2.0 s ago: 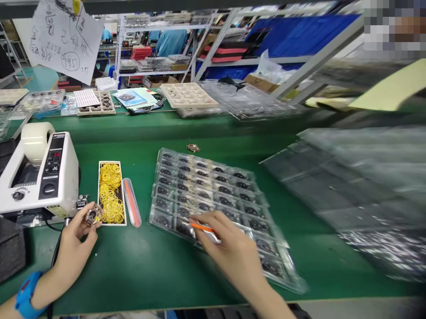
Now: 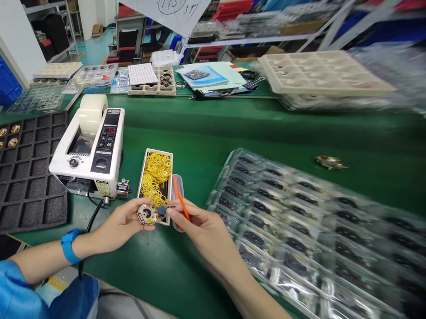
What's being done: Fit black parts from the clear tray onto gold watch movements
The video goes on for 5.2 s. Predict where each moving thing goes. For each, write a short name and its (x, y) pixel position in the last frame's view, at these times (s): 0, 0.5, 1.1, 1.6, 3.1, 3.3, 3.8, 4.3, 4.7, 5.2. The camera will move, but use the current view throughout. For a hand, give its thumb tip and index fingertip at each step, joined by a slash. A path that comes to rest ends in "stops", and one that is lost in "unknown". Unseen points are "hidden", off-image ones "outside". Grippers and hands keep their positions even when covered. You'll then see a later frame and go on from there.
orange plastic stick: (184, 207) (187, 207) (181, 211) (183, 213) (167, 216) (165, 217) (165, 219) (168, 214) (169, 214) (176, 274)
black watch dial: (162, 211) (163, 210) (160, 210) (156, 214) (151, 218) (151, 218) (148, 216) (146, 216) (147, 216) hidden
left hand: (152, 224)/(158, 202) (154, 227)/(159, 203) (154, 226)/(158, 202) (155, 227)/(159, 203) (156, 231)/(159, 209) (160, 228)/(157, 209) (159, 218)/(151, 208) (157, 214)/(150, 207) (152, 216)/(151, 207) (147, 218)/(143, 217)
right hand: (164, 208)/(165, 219) (166, 206)/(165, 218) (167, 208)/(159, 216) (161, 211)/(159, 219) (162, 213)/(154, 218) (161, 213)/(153, 218) (158, 212)/(157, 219) (152, 211)/(154, 217) (155, 211)/(159, 222) (155, 251)/(138, 246)

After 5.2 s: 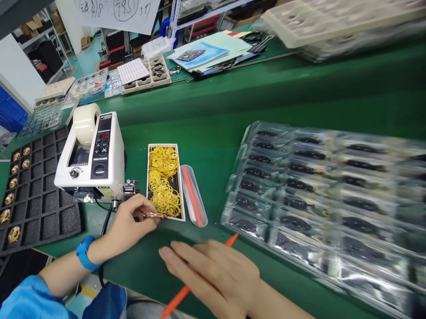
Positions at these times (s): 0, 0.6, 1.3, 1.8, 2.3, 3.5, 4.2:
orange plastic stick: (198, 277) (182, 232) (182, 235) (183, 235) (192, 243) (194, 239) (194, 224)
gold watch case with movement: (152, 215) (157, 218) (157, 222) (156, 220) (157, 226) (156, 220) (161, 226)
left hand: (159, 219)/(155, 218) (170, 222)/(160, 210) (160, 224)/(167, 212) (166, 220)/(159, 210) (169, 224)/(157, 220) (169, 220)/(158, 222) (153, 232)/(171, 218)
right hand: (172, 254)/(152, 250) (167, 215)/(160, 217) (166, 220)/(161, 218) (168, 219)/(164, 219) (172, 221)/(163, 225) (168, 223)/(176, 239) (167, 221)/(172, 237)

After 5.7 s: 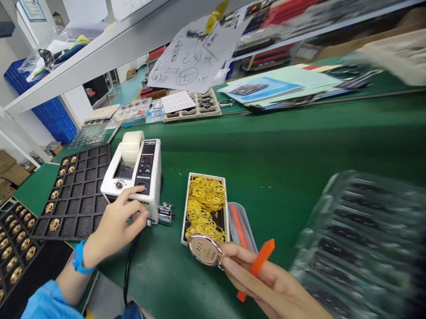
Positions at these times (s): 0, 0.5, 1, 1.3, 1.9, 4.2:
orange plastic stick: (258, 266) (243, 259) (242, 260) (241, 260) (238, 253) (317, 250)
gold watch case with movement: (205, 250) (220, 249) (209, 242) (207, 242) (206, 240) (275, 172)
piece of clear tape: hidden (218, 267) (209, 266) (209, 266) (211, 253) hidden
left hand: (142, 216)/(143, 227) (216, 256)/(202, 268) (208, 252)/(198, 265) (208, 251)/(197, 264) (205, 249)/(194, 257) unknown
right hand: (218, 253)/(205, 255) (222, 252)/(219, 269) (222, 255)/(219, 274) (222, 255)/(223, 276) (219, 254)/(220, 272) (284, 225)/(261, 231)

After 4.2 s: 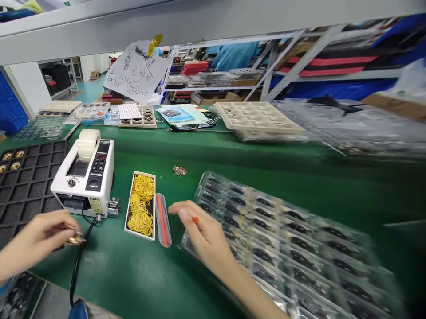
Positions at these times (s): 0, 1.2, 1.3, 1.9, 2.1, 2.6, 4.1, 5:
orange plastic stick: (195, 220) (203, 167) (257, 175) (179, 249) (173, 253) (147, 257) (178, 247) (172, 270)
gold watch case with movement: hidden (132, 237) (130, 229) (131, 220) (130, 221) (131, 225) (136, 237) (130, 230)
yellow plastic spacer ring: hidden (132, 237) (130, 228) (130, 220) (129, 220) (130, 224) (136, 236) (130, 230)
right hand: (183, 206)/(172, 212) (196, 165)/(195, 169) (226, 163)/(208, 176) (157, 241)/(144, 238) (154, 244)/(140, 240) (154, 266)/(131, 253) (153, 243)/(141, 242) (152, 261)/(136, 262)

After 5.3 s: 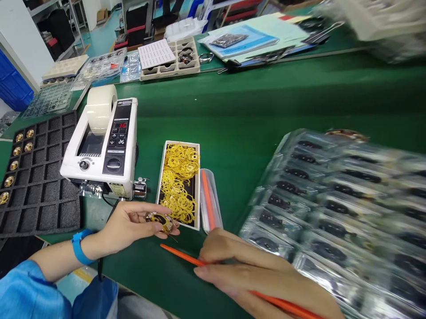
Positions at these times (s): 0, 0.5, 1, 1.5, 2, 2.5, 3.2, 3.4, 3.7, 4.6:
orange plastic stick: (240, 285) (245, 271) (223, 274) (225, 275) (235, 275) (191, 246) (167, 258) (178, 285) (339, 283) (207, 268)
gold watch case with movement: (160, 222) (161, 217) (162, 214) (163, 214) (162, 214) (167, 217) (170, 217) (166, 214) stops
yellow plastic spacer ring: (160, 220) (160, 215) (162, 213) (162, 212) (161, 213) (166, 215) (170, 216) (166, 213) stops
left hand: (170, 228)/(172, 213) (168, 229)/(174, 208) (167, 224)/(173, 201) (163, 223)/(171, 200) (164, 222)/(173, 199) (163, 224)/(176, 202) (166, 225)/(176, 203) (164, 221)/(172, 199) (167, 225)/(172, 199) (175, 234)/(175, 201)
right hand: (214, 275)/(193, 278) (203, 252)/(184, 249) (199, 257)/(178, 252) (204, 257)/(181, 253) (208, 255)/(188, 252) (189, 236)/(182, 236) (172, 240)/(155, 229) (176, 255)/(157, 241) (312, 245)/(224, 235) (187, 237)/(166, 229)

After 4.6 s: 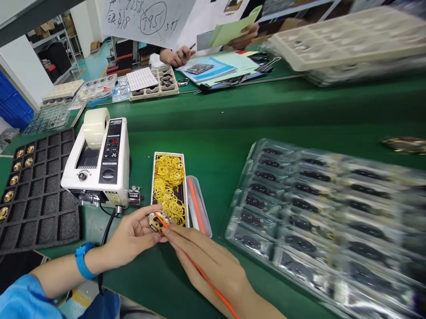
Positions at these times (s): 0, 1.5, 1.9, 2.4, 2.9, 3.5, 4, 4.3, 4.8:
orange plastic stick: (198, 268) (198, 269) (187, 253) (211, 265) (243, 241) outside (423, 202) (197, 219) (190, 224)
gold watch case with movement: (158, 222) (156, 225) (159, 227) (152, 216) (146, 212) (147, 213) (152, 219) (154, 219) (161, 224)
black watch dial: hidden hidden hidden hidden hidden hidden (356, 189) (165, 220) (161, 225)
yellow plastic spacer ring: (158, 221) (155, 224) (159, 226) (168, 237) hidden hidden hidden hidden hidden
left hand: (168, 238)/(167, 207) (169, 234)/(165, 213) (162, 239)/(167, 212) (156, 229)/(158, 204) (157, 221)/(152, 199) (155, 219)/(153, 199) (165, 232)/(162, 207) (164, 232)/(165, 207) (167, 238)/(174, 211)
right hand: (179, 240)/(160, 233) (183, 235)/(173, 239) (173, 225)/(166, 227) (179, 235)/(182, 250) (204, 220)/(194, 222) outside (341, 194)/(348, 201) (171, 216)/(173, 227) (168, 221)/(169, 231)

